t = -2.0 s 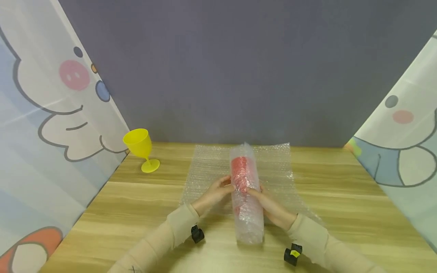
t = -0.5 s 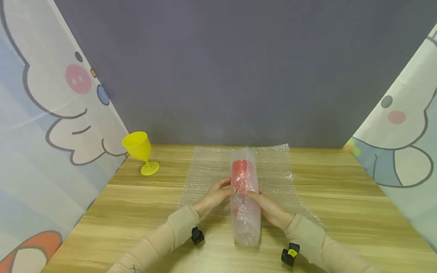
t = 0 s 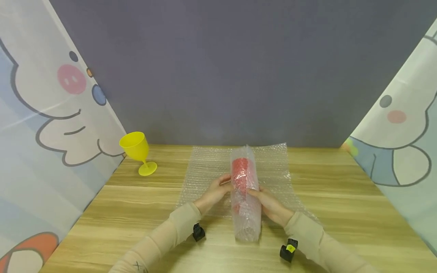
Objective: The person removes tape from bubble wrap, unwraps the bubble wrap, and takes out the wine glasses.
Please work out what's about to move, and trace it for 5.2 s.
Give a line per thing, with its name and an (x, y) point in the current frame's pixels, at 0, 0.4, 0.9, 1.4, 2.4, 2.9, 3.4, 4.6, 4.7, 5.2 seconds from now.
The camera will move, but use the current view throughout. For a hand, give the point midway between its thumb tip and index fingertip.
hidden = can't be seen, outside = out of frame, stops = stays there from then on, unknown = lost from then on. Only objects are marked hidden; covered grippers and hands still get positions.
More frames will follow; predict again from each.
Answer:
left hand: (235, 182) (233, 172) (243, 175) (245, 179) stops
right hand: (246, 191) (247, 191) (246, 192) (246, 192) (242, 185) (240, 184) (240, 185) (244, 186) stops

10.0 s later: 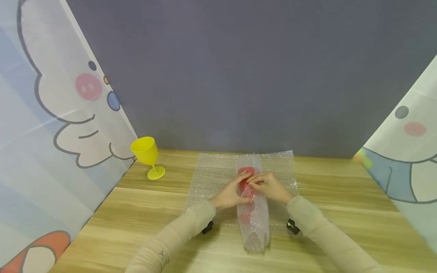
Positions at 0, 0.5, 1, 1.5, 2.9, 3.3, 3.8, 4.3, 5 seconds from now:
right hand: (249, 188) (250, 187) (250, 186) (251, 186) (257, 180) (255, 181) (250, 188) (250, 188) (256, 181)

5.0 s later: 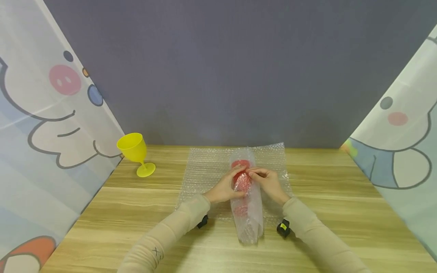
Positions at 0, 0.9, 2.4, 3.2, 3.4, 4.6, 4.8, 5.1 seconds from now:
clear bubble wrap sheet: (246, 196) (247, 196) (258, 196) stops
right hand: (249, 175) (259, 175) (280, 187) (276, 175) (272, 173) (265, 194) stops

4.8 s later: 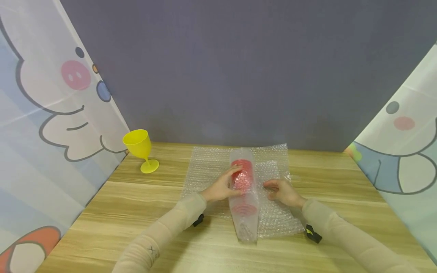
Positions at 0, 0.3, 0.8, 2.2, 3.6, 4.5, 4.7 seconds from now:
clear bubble wrap sheet: (259, 197) (257, 197) (256, 197) (254, 196) (245, 196) stops
red plastic wine glass: (243, 182) (241, 182) (237, 182) (235, 181) (222, 181) stops
left hand: (244, 183) (240, 182) (232, 178) (242, 178) (214, 179) (220, 188) (228, 207)

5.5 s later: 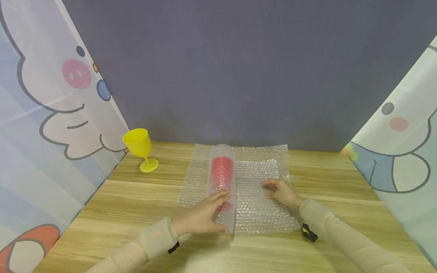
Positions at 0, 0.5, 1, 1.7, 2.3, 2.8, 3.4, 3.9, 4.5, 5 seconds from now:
clear bubble wrap sheet: (244, 195) (243, 194) (242, 193) (238, 193) (236, 192) (234, 194) (231, 195) (229, 195) stops
left hand: (228, 217) (220, 217) (209, 215) (190, 214) (175, 209) (170, 212) (164, 215) (160, 220) (157, 224) (155, 226)

